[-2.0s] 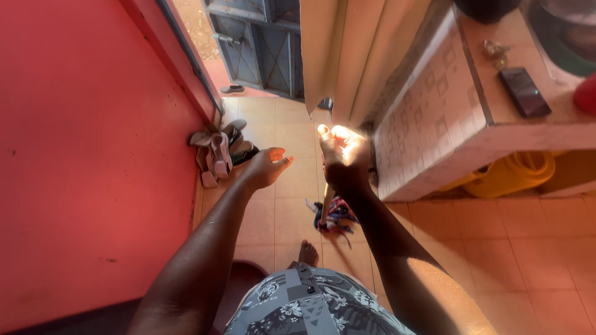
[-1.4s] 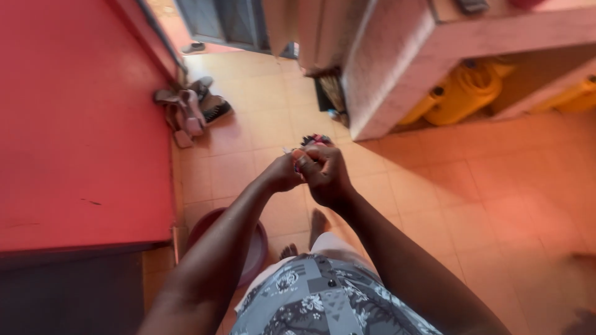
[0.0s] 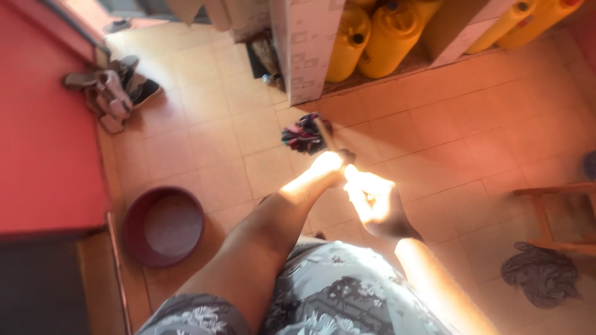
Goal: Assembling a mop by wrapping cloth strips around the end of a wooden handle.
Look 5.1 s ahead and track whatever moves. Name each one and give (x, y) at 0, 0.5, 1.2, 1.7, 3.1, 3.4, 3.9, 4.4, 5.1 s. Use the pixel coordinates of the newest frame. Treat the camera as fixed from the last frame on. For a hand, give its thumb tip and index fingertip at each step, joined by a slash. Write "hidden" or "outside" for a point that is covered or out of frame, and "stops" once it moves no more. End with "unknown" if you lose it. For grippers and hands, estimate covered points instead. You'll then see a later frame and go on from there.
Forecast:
rag mop with wooden handle: (317, 136) (281, 136) (318, 140) (364, 157) (317, 127) (335, 130) (386, 140) (429, 152) (441, 160)
left hand: (351, 180)/(345, 171) (324, 168)/(319, 163) (362, 190)/(359, 176) (419, 212)/(403, 205) (348, 176)/(341, 168) (356, 185)/(351, 175) (396, 194)/(391, 185) (416, 201)/(419, 191) (445, 211)/(438, 200)
right hand: (348, 189)/(341, 180) (354, 168)/(345, 180) (372, 190)/(368, 196) (447, 216)/(432, 230) (361, 171)/(352, 176) (370, 193)/(385, 199) (447, 203)/(448, 208) (466, 220)/(474, 223) (504, 218)/(502, 231)

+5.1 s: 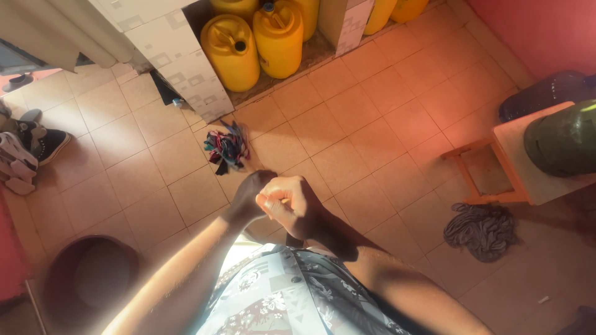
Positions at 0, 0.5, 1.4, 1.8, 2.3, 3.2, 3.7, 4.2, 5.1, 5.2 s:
rag mop with wooden handle: (231, 150) (215, 146) (247, 142) (293, 116) (210, 185) (258, 132) (286, 124) (186, 179) (231, 150) (250, 142)
left hand: (279, 197)/(273, 187) (264, 198)/(258, 192) (313, 161)/(301, 164) (322, 167)/(312, 162) (266, 202)/(266, 197) (301, 154)/(287, 157) (307, 171)/(297, 167) (248, 202)/(250, 197) (288, 176)/(280, 167) (297, 173)/(292, 166)
right hand: (260, 198)/(272, 211) (256, 199)/(263, 211) (302, 186)/(304, 194) (307, 194)/(319, 204) (282, 191)/(291, 206) (260, 193)/(283, 202) (293, 193)/(297, 200) (268, 197)/(270, 206) (261, 181)/(272, 195) (268, 178)/(283, 193)

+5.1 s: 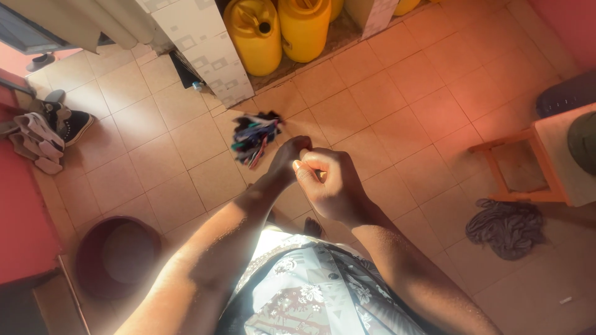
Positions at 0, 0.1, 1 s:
rag mop with wooden handle: (262, 136) (281, 128) (225, 180)
left hand: (315, 164)/(306, 154) (324, 160)/(318, 154) (288, 183)/(289, 177)
right hand: (297, 168)/(308, 183) (304, 165)/(318, 181) (326, 157)/(327, 171)

